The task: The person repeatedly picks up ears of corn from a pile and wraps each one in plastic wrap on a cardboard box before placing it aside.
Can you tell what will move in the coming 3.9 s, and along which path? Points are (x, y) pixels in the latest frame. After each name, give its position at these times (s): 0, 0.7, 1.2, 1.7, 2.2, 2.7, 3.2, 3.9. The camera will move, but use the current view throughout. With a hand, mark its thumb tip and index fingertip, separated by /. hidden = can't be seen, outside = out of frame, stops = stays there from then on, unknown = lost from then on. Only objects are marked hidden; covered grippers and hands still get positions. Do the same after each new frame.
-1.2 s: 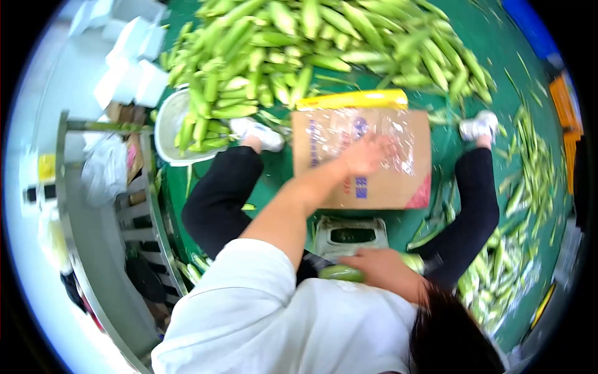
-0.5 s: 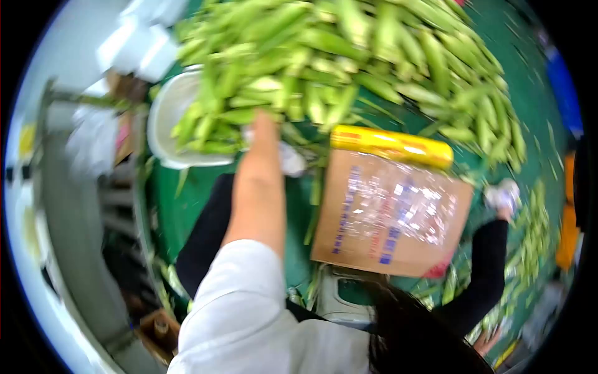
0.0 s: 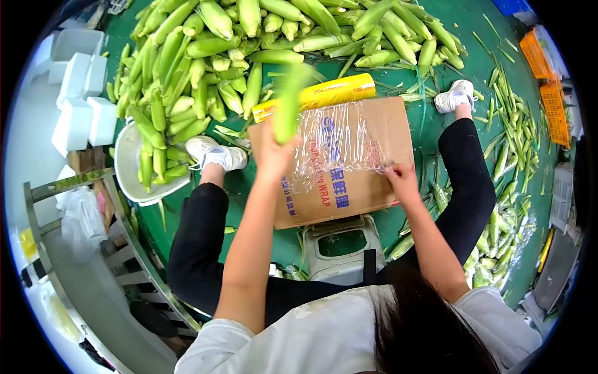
green ear of corn: (289, 103) (306, 146) (322, 170) (332, 207) (453, 291) hidden hidden hidden
green ear of corn: hidden hidden (185, 136) (185, 136) (185, 136) (185, 136) (184, 134) (340, 142)
clear plastic wrap sheet: (336, 145) (318, 139) (327, 134) (341, 148) (329, 145) (328, 146) (323, 145) (331, 128)
left hand: (290, 138)/(277, 116) (313, 181)/(311, 171) (309, 147)/(308, 128) (357, 157)/(372, 145) (359, 178)/(365, 160) (362, 185)/(366, 162) (199, 135)/(192, 140) (326, 158)/(331, 132)
right hand: (388, 171)/(391, 168) (320, 157)/(308, 136) (327, 152)/(326, 131) (336, 227)/(328, 214) (450, 309)/(434, 294) (380, 150)/(382, 141) (401, 163)/(397, 168) (345, 151)/(345, 132)

